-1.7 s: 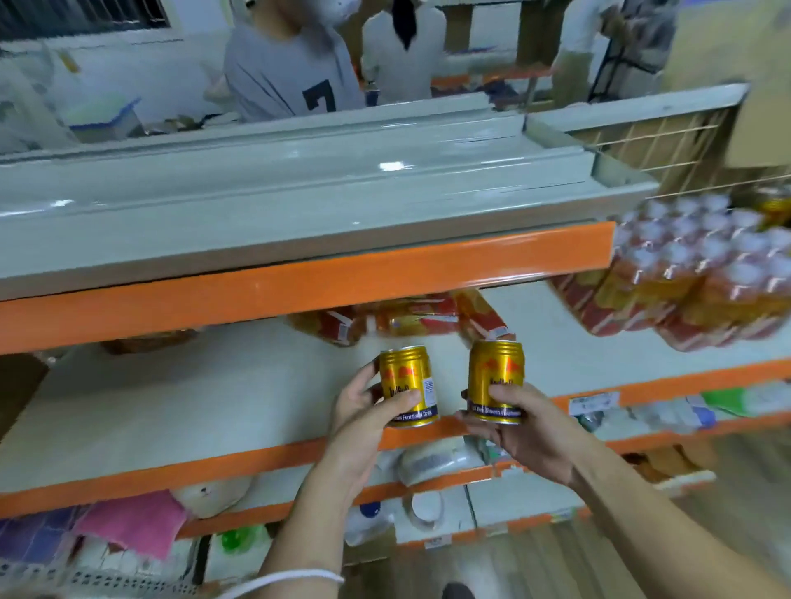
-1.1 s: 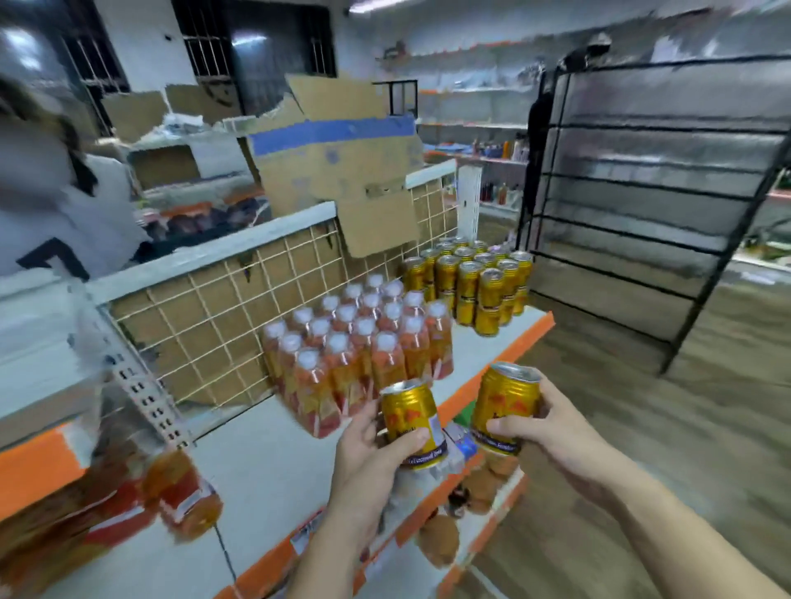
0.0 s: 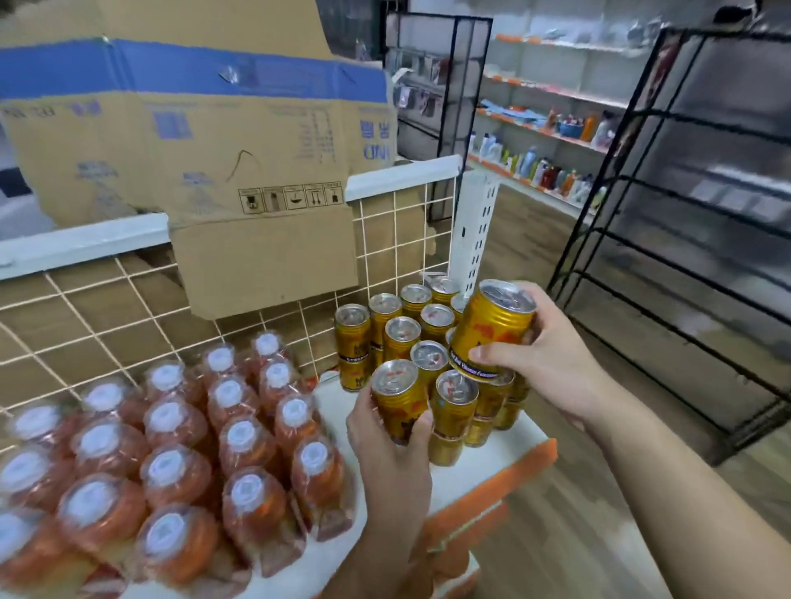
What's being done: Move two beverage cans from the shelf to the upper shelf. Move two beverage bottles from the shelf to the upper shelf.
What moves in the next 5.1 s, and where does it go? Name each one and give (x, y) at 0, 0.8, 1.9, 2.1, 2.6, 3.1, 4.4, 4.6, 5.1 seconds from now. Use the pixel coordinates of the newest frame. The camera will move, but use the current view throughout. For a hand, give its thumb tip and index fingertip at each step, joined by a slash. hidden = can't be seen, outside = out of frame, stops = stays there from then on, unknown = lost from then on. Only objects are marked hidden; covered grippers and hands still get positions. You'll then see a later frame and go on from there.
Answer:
gold beverage can: (399, 399) (368, 383) (369, 397) (370, 398) (369, 396) (376, 393) hidden hidden hidden
gold beverage can: (491, 329) (390, 309) (367, 353) (368, 355) (369, 353) (375, 352) hidden hidden hidden
left hand: (425, 410)/(381, 376) (387, 399)/(355, 372) (386, 405)/(358, 392) (384, 406)/(357, 392) (384, 408)/(360, 393) (385, 417)/(374, 393) unknown
right hand: (474, 361)/(487, 303) (389, 332)/(380, 287) (370, 372)/(354, 319) (374, 372)/(357, 323) (359, 359)/(367, 335) (380, 345)/(378, 317) unknown

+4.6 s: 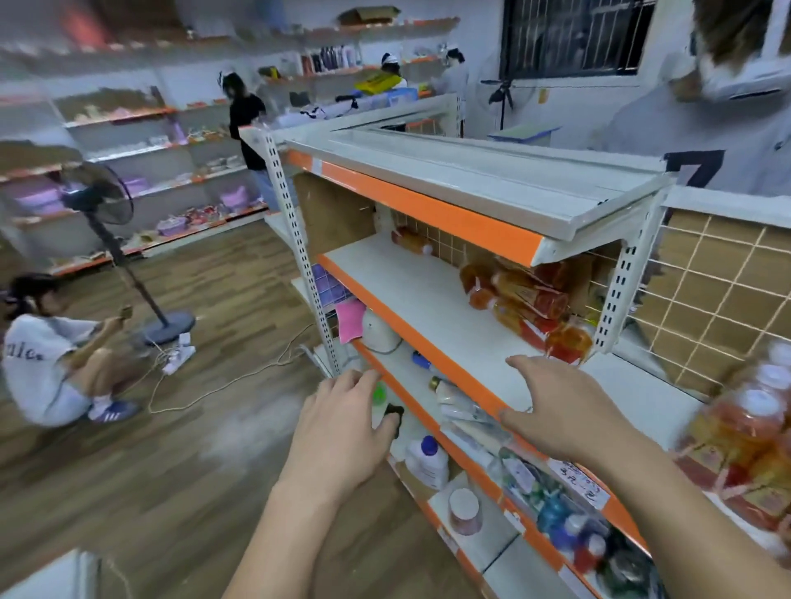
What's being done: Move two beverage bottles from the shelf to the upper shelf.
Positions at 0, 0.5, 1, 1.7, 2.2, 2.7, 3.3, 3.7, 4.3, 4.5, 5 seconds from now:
orange drink bottle: (412, 240) (412, 240) (412, 240) (412, 240) (408, 239) (409, 255) (367, 263) (360, 276) (387, 316) (423, 346) (535, 400)
orange drink bottle: (478, 285) (478, 285) (478, 285) (478, 285) (461, 287) (444, 289) (407, 276) (381, 304) (407, 365) (450, 418) (597, 506)
left hand: (399, 406)/(383, 362) (359, 325)/(354, 298) (355, 279)/(363, 261) (392, 261)/(398, 248) (402, 247)/(414, 230) (402, 264)/(414, 249) (367, 245)/(374, 261) (357, 259)/(370, 267) (379, 305)/(401, 305) (411, 337)/(443, 334) (526, 404)/(553, 389)
right hand: (494, 404)/(505, 353) (420, 328)/(430, 300) (381, 295)/(407, 279) (425, 285)/(448, 265) unknown

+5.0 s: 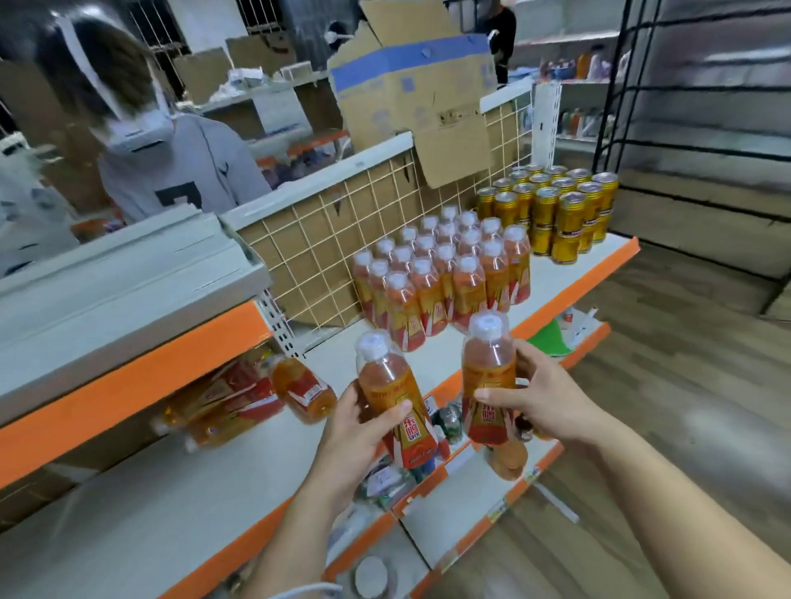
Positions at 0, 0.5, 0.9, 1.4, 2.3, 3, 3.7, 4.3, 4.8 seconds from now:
orange drink bottle: (394, 401) (409, 325) (425, 328) (428, 322) (425, 312) (410, 315) stops
orange drink bottle: (488, 380) (467, 322) (447, 322) (451, 316) (449, 311) (457, 302) stops
orange drink bottle: (235, 417) (235, 417) (235, 417) (235, 417) (235, 417) (235, 417) (270, 416) (303, 371) (345, 288)
orange drink bottle: (300, 388) (300, 388) (300, 388) (300, 388) (300, 388) (300, 388) (335, 378) (367, 326) (408, 272)
left hand: (408, 405)/(392, 378) (424, 344)/(413, 326) (438, 348)/(415, 333) (440, 340)/(414, 324) (444, 331)/(413, 320) (281, 405)/(262, 409) (287, 394)/(283, 408) (316, 366)/(305, 371) (350, 287)/(330, 289)
right hand: (478, 397)/(482, 354) (462, 333)/(456, 299) (456, 334)/(446, 301) (456, 324)/(460, 303) (469, 330)/(471, 336) (309, 382)/(329, 371) (330, 396)/(350, 381) (375, 336)/(371, 337) (412, 281)/(400, 278)

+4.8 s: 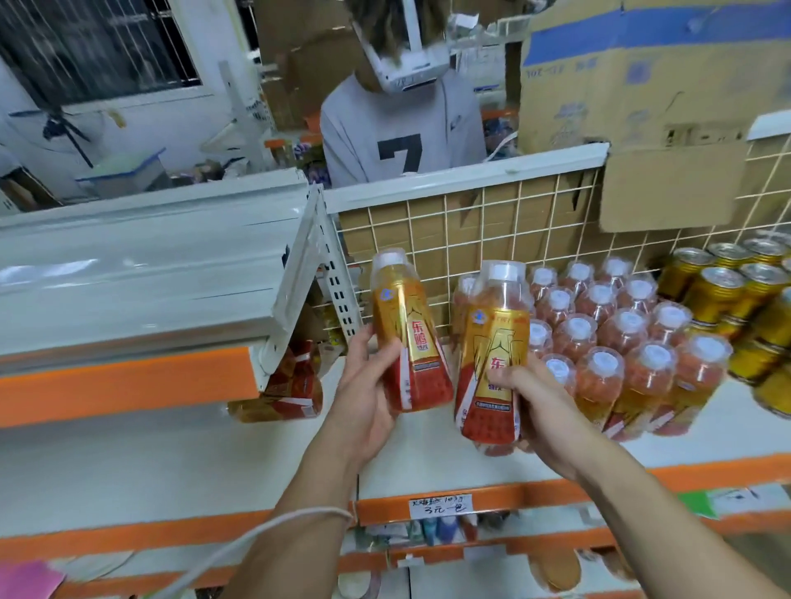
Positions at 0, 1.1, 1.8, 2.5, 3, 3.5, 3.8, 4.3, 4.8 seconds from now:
orange drink bottle: (409, 335) (362, 397) (368, 385) (370, 370) (371, 373) (372, 376) (373, 376) (372, 376) (410, 366)
orange drink bottle: (494, 356) (435, 320) (421, 312) (428, 321) (434, 323) (435, 321) (438, 319) (435, 318) (429, 306)
left hand: (408, 344)/(394, 325) (382, 390)/(358, 365) (375, 401)/(368, 367) (374, 381)/(369, 358) unknown
right hand: (491, 377)/(481, 355) (419, 346)/(431, 296) (413, 334)/(421, 290) (427, 332)/(449, 307) (420, 352)/(446, 359) (406, 343)/(442, 358) (417, 344)/(447, 357) (417, 346)/(449, 350) (428, 367)/(431, 368)

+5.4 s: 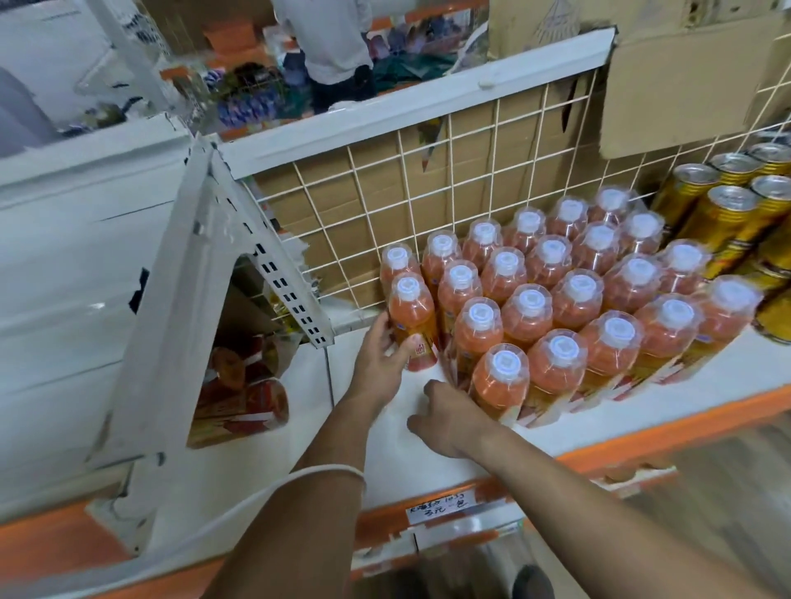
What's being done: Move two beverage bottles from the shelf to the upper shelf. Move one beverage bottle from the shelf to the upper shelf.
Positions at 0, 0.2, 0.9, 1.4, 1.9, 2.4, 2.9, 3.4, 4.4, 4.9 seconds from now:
orange drink bottle: (241, 414) (241, 414) (241, 414) (241, 414) (233, 414) (241, 416) (251, 474) (359, 431) stops
orange drink bottle: (222, 373) (222, 373) (222, 373) (222, 373) (186, 377) (227, 372) (340, 438) (400, 406) (425, 413) (419, 371)
left hand: (422, 334)/(404, 305) (426, 335)/(405, 308) (192, 539)/(175, 501) (172, 537)/(166, 506) (197, 424)/(176, 448) (228, 425)/(222, 429) (244, 497)/(212, 458) (370, 488)/(354, 426) (377, 475)/(358, 423) (375, 474)/(357, 417)
right hand: (409, 414)/(424, 406) (407, 418)/(419, 405) (278, 486)/(270, 434) (240, 495)/(242, 447) (169, 430)/(179, 371) (215, 405)/(213, 386) (322, 455)/(339, 413) (398, 441)/(425, 398) (413, 441)/(448, 438) (424, 394)/(444, 390)

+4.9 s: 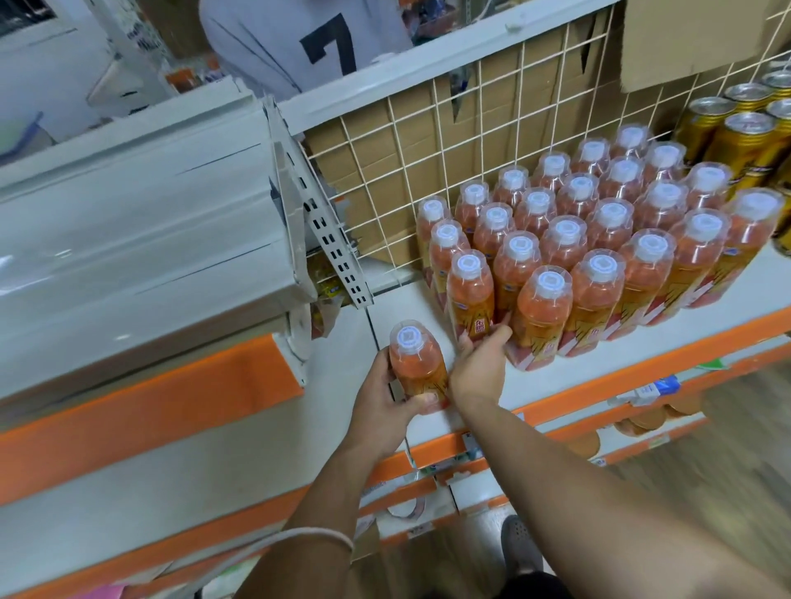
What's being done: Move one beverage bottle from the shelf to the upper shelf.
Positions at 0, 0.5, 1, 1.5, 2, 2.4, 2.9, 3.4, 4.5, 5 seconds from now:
orange drink bottle: (419, 366) (442, 355) (493, 336) stops
orange drink bottle: (294, 321) (294, 321) (294, 321) (294, 321) (294, 321) (294, 321) (287, 317) (302, 332) (377, 340) (401, 288)
left hand: (435, 399)/(412, 352) (460, 391)/(437, 344) (504, 373)/(479, 338) (453, 384)/(427, 347) (183, 533)/(161, 506) (169, 534)/(154, 503) (215, 467)/(210, 444) (238, 475)/(231, 449) (399, 352)/(371, 336) (420, 299)/(394, 285)
right hand: (469, 332)/(487, 327) (496, 385)/(497, 363) (522, 401)/(528, 402) (478, 398)/(479, 392) (270, 484)/(257, 435) (250, 473)/(241, 419) (282, 369)/(261, 306) (283, 379)/(291, 326) (403, 393)/(419, 340) (457, 445)/(453, 404)

